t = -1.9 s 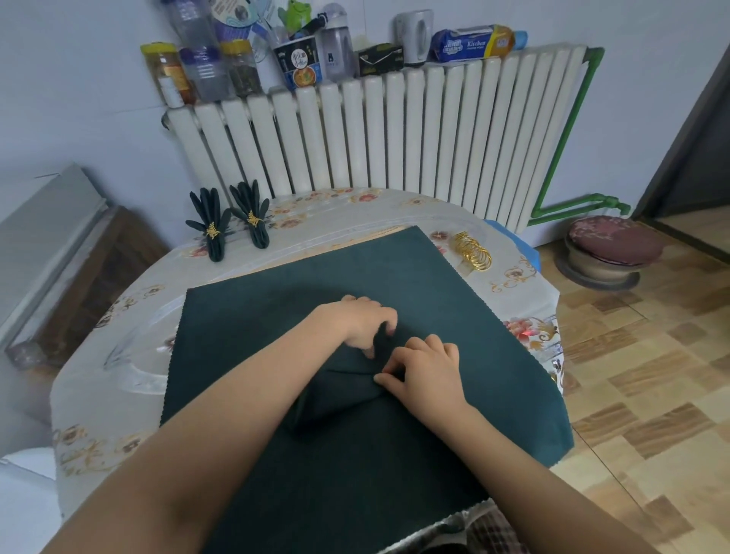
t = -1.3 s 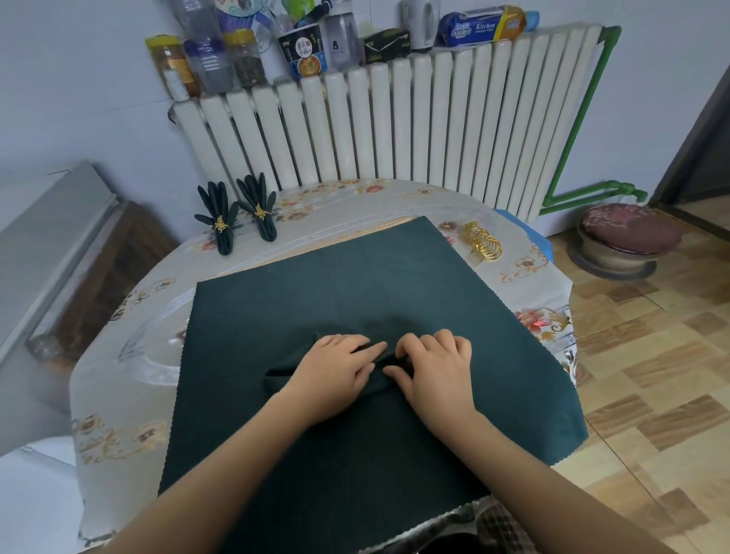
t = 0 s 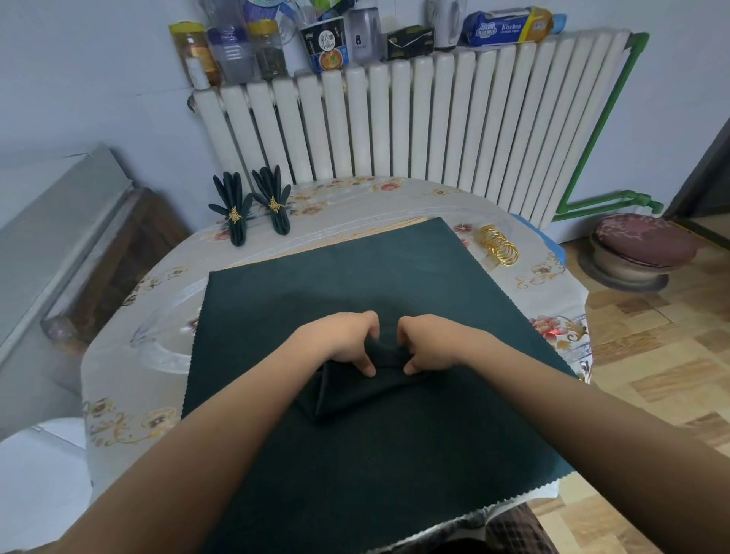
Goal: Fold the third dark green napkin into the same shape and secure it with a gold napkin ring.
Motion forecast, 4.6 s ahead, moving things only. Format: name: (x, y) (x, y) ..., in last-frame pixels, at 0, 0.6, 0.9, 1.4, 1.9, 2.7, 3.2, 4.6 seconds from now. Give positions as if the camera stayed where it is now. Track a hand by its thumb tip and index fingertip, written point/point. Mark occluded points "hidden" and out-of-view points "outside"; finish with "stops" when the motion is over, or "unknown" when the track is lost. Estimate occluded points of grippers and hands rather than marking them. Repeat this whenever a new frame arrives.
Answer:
dark green cloth napkin: (371, 377) (375, 354) (372, 364) (340, 365) (338, 362) (360, 345) (384, 302) (425, 253)
left hand: (372, 371)/(373, 337) (364, 337)/(357, 329) (348, 364)/(350, 357) (324, 380)/(293, 371) (328, 369)/(333, 334) (346, 357)/(347, 335) (383, 289)/(380, 284) (421, 243)/(417, 240)
right hand: (404, 368)/(401, 340) (394, 340)/(393, 333) (389, 369)/(386, 362) (386, 355)/(384, 356) (380, 359)/(372, 361) (383, 354)/(390, 349) (404, 310)/(410, 301) (501, 260)/(513, 267)

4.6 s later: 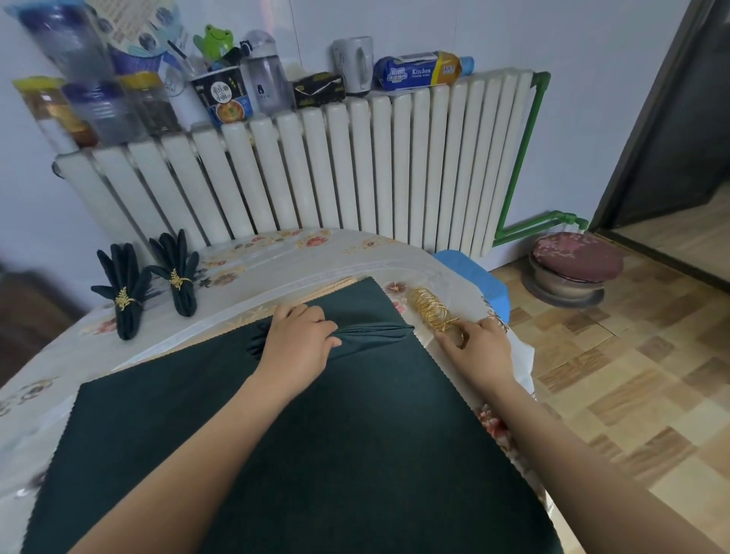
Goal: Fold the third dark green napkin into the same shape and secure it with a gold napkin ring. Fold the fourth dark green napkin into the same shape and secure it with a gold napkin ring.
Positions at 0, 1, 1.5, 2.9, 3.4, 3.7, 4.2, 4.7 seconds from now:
dark green cloth napkin: (348, 337) (291, 456) (295, 487) (239, 267) (235, 261) (217, 250) (220, 259) (220, 259)
gold leaf napkin ring: (452, 331) (327, 448) (309, 495) (242, 270) (239, 266) (223, 255) (224, 261) (224, 261)
dark green cloth napkin: (308, 428) (308, 428) (308, 428) (308, 428) (308, 428) (308, 428) (308, 428) outside
left hand: (341, 327)/(338, 320) (303, 474)/(317, 446) (246, 506)/(235, 524) (211, 257)/(213, 259) (206, 256)/(208, 260) (198, 259)/(208, 257) (215, 459)/(227, 455) outside
right hand: (437, 330)/(453, 333) (290, 527)/(307, 479) (272, 497)/(288, 504) (238, 250)/(237, 252) (241, 252)/(239, 256) (233, 259)/(231, 262) (275, 451)/(263, 442) outside

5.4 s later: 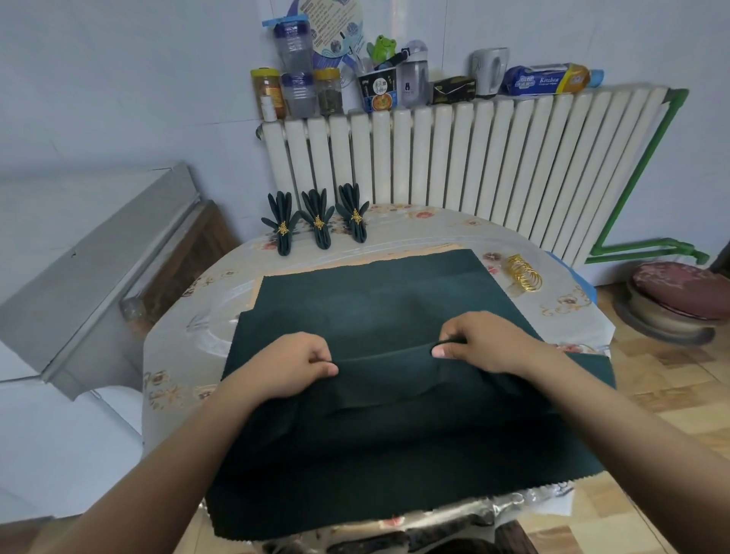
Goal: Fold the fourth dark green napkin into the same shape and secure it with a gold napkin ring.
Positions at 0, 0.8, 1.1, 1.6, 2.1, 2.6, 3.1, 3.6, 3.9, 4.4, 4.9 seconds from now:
dark green cloth napkin: (394, 394) (379, 374) (369, 360) (367, 343) (365, 345) (364, 345) (364, 336) (378, 325) (381, 330) (385, 332) (379, 333)
left hand: (336, 367)/(324, 370) (338, 350)/(345, 331) (318, 318)/(311, 318) (316, 291)/(305, 291) (304, 288)/(303, 288) (299, 285)/(301, 290) (308, 292)/(307, 286) (366, 369)/(365, 337) (367, 373)/(366, 339) (373, 373)/(371, 338) (280, 375)/(281, 344)
right hand: (431, 350)/(446, 355) (382, 312)/(390, 320) (380, 307)/(386, 303) (378, 281)/(380, 280) (377, 279)/(380, 282) (381, 278)/(381, 282) (374, 289)/(375, 273) (376, 355)/(372, 358) (433, 357)/(430, 323) (420, 346)/(422, 314) (373, 359)/(377, 330)

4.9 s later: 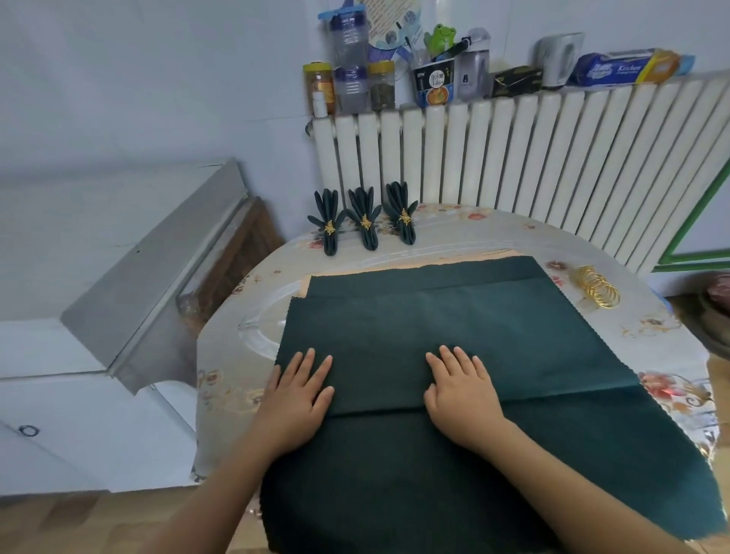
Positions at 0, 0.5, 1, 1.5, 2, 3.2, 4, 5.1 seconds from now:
dark green cloth napkin: (433, 346) (437, 341) (436, 340) (450, 341) (450, 346) (452, 342) (447, 350) (438, 357)
left hand: (329, 384)/(329, 351) (304, 323)/(286, 312) (319, 311)/(315, 313) (392, 379)/(381, 379) (370, 367)/(364, 330) (409, 320)/(402, 297) (407, 318)/(400, 295) (423, 320)/(410, 308)
right hand: (427, 374)/(430, 342) (391, 386)/(391, 371) (388, 378)/(388, 357) (407, 370)/(394, 370) (399, 385)/(409, 388) (409, 393)/(411, 380) (500, 287)/(506, 282) (436, 377)/(434, 368)

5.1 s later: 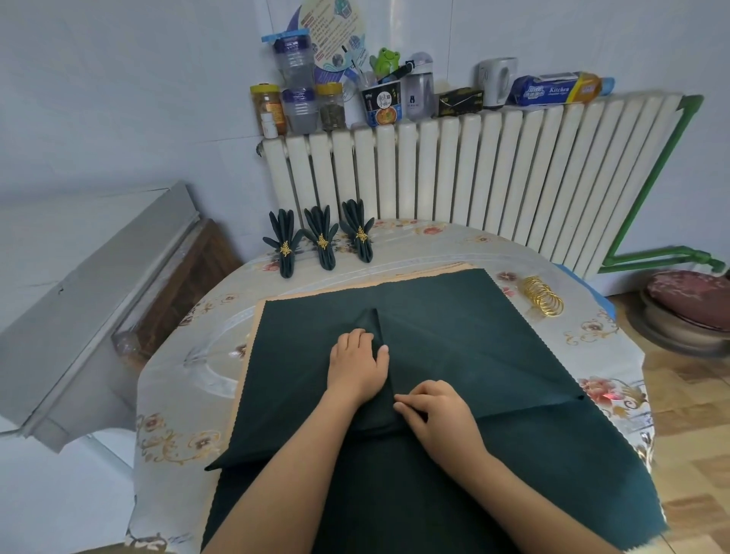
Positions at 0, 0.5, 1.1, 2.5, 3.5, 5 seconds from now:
dark green cloth napkin: (397, 380) (398, 384) (387, 381) (411, 369) stops
left hand: (382, 342)/(369, 330) (394, 351)/(371, 320) (349, 449)/(353, 430) (360, 316)/(359, 319) (362, 318)/(366, 315) (436, 422)/(417, 414)
right hand: (394, 403)/(392, 392) (383, 436)/(382, 429) (386, 419)/(396, 426) (379, 418)/(400, 415) (381, 415)/(387, 413) (458, 413)/(453, 410)

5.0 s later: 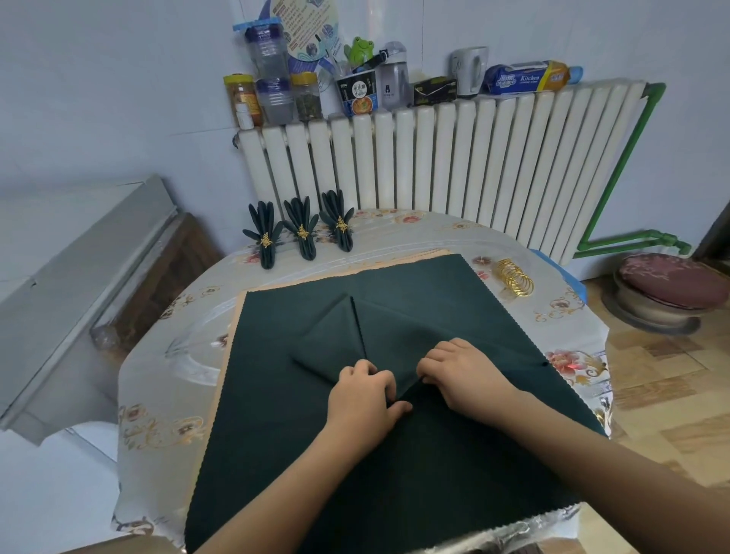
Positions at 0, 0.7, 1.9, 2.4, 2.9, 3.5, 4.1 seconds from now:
dark green cloth napkin: (388, 348) (366, 338) (357, 336) (362, 339) (382, 391) (382, 395) (376, 397)
left hand: (412, 396)/(394, 390) (390, 375)/(376, 351) (358, 366)/(382, 361) (363, 373)/(381, 367) (429, 391)/(424, 378) (365, 396)/(363, 373) (341, 385)/(334, 389)
right hand: (433, 388)/(428, 385) (377, 315)/(369, 301) (372, 307)/(377, 300) (379, 415)/(381, 406) (462, 386)/(462, 386) (422, 373)/(422, 386) (420, 399)/(395, 372)

